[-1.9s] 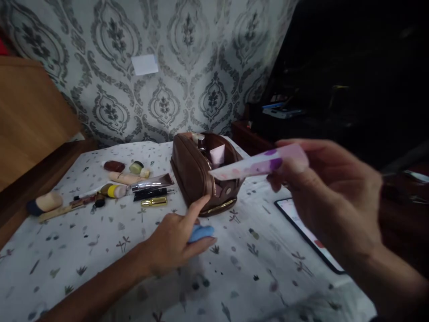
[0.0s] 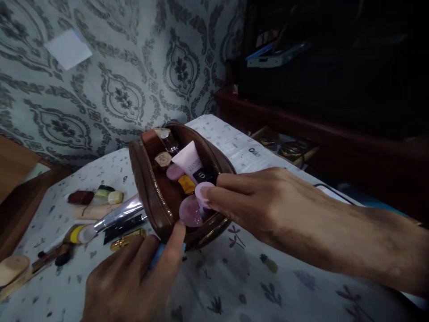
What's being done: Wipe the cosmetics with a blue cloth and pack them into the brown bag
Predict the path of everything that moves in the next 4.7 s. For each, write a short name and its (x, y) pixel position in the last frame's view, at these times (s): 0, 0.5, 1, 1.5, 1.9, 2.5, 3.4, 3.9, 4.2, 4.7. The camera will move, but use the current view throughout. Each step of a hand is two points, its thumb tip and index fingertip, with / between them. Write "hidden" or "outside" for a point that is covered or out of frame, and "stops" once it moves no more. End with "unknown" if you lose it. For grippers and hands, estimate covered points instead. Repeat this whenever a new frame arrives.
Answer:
blue cloth: (159, 254) (170, 270) (132, 249) (64, 252) (78, 237) (78, 241) (82, 295) (100, 293) (96, 293) (88, 289)
small jar with yellow lid: (82, 234) (82, 234) (82, 234) (82, 234) hidden hidden (118, 271) (130, 264) (127, 267) (123, 271)
brown leather cosmetic bag: (181, 186) (182, 187) (175, 193) stops
left hand: (158, 252)/(182, 223) (174, 270)/(193, 243) (127, 255)/(129, 243) (53, 249)/(58, 238) (74, 241)/(74, 228) (80, 243)/(80, 237) (96, 291)/(106, 276) (91, 298)/(105, 263) (96, 298)/(102, 278) (90, 287)/(95, 291)
right hand: (227, 205)/(212, 211) (218, 232)/(193, 226) (157, 304)/(154, 295) (67, 311)/(89, 284) (72, 312)/(90, 291) (71, 319)/(93, 294) (102, 311)/(99, 276) (110, 301)/(99, 274) (112, 300)/(100, 279) (108, 308)/(103, 290)

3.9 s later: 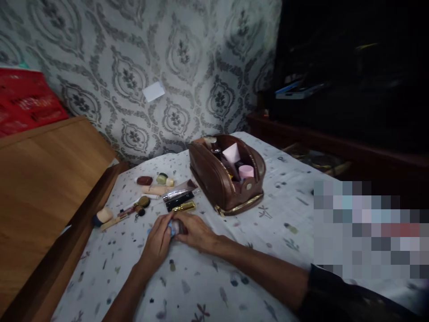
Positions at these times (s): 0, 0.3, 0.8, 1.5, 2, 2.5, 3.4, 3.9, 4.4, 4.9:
blue cloth: (172, 228) (169, 227) (165, 224) (166, 228) (163, 227) (165, 232) (164, 233) (162, 235) (159, 233) (159, 233)
small jar with yellow lid: (180, 228) (178, 229) (175, 231) (179, 222) (178, 222) (176, 219) (177, 224) (177, 222) (179, 226) (178, 228)
left hand: (168, 228)/(174, 213) (171, 229)/(172, 222) (167, 222)/(168, 227) (172, 232)/(171, 215) (170, 227)/(170, 216) (173, 231)/(170, 214) (174, 235)/(170, 215) (173, 232)/(170, 222) (164, 225)/(167, 220) (161, 223)/(161, 208)
right hand: (176, 237)/(169, 220) (177, 236)/(170, 223) (175, 240)/(172, 229) (174, 233)/(173, 221) (172, 234)/(171, 219) (174, 210)/(177, 224) (171, 215)/(175, 230) (167, 233)/(168, 219) (169, 243)/(171, 228) (169, 243)/(170, 229)

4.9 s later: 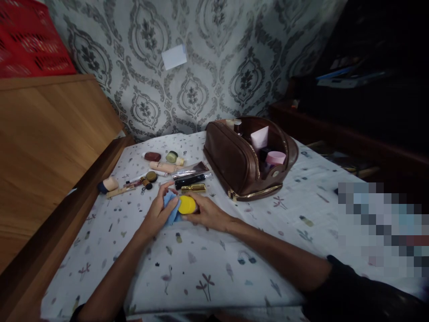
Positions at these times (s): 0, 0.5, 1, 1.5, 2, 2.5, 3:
blue cloth: (172, 206) (177, 218) (179, 202) (173, 193) (179, 201) (185, 210) (249, 170)
small jar with yellow lid: (188, 205) (191, 198) (190, 206) (189, 198) (187, 198) (201, 199) (311, 123)
left hand: (175, 197)/(174, 183) (170, 217)/(172, 215) (187, 210)/(190, 196) (174, 197)/(172, 194) (192, 207)/(183, 190) (203, 209)/(193, 199) (238, 169)/(263, 156)
right hand: (182, 216)/(182, 205) (183, 208)/(185, 198) (185, 216)/(187, 210) (182, 208)/(183, 197) (183, 198)/(184, 190) (199, 213)/(200, 193) (313, 125)/(303, 109)

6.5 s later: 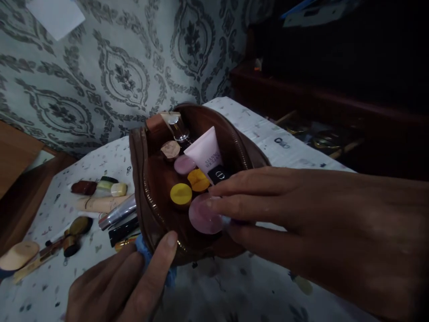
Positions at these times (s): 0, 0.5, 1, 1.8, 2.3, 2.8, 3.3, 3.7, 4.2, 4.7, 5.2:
blue cloth: (149, 255) (143, 252) (150, 271) (95, 227) (124, 257) (123, 261) (101, 262) (93, 277) (83, 277) (77, 286) (97, 277)
gold lipstick tube: (125, 243) (125, 243) (125, 243) (125, 243) (125, 243) (142, 251) (131, 264) (127, 277) (91, 319) (93, 315) (106, 288)
brown leather cosmetic bag: (194, 182) (193, 184) (190, 190) stops
left hand: (150, 299)/(168, 243) (147, 264)/(172, 230) (143, 286)/(155, 274) (92, 228)/(100, 222) (123, 258)/(131, 239) (126, 266)/(133, 246) (106, 267)/(111, 241) (97, 279)/(110, 260) (79, 276)/(100, 263) (65, 296)/(103, 256) (90, 275)/(113, 250)

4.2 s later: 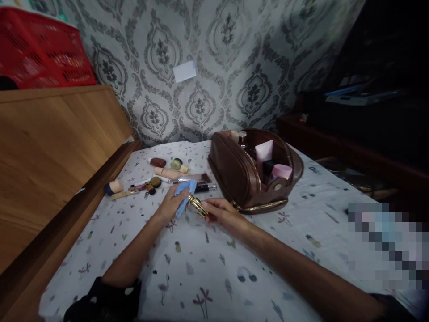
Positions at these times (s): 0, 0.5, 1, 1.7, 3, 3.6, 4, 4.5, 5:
blue cloth: (186, 193) (186, 194) (190, 197) (192, 201) (184, 195) (183, 194) (181, 194) (188, 196) (187, 196)
gold lipstick tube: (198, 206) (197, 205) (205, 197) (205, 199) (199, 207) (198, 205) (197, 202) (199, 198) (200, 198)
left hand: (191, 188)/(190, 193) (193, 188)/(193, 190) (195, 190)/(197, 190) (200, 197)/(200, 200) (192, 195)/(190, 195) (189, 192)/(190, 187) (189, 191)/(188, 189) (196, 194)/(206, 192) (197, 192)/(198, 202)
right hand: (200, 202)/(201, 214) (196, 207)/(197, 208) (201, 202)/(202, 196) (201, 203)/(203, 198) (193, 215)/(203, 212) (201, 199)/(202, 212) (198, 204)/(203, 209) (203, 196)/(200, 205) (196, 208)/(200, 209)

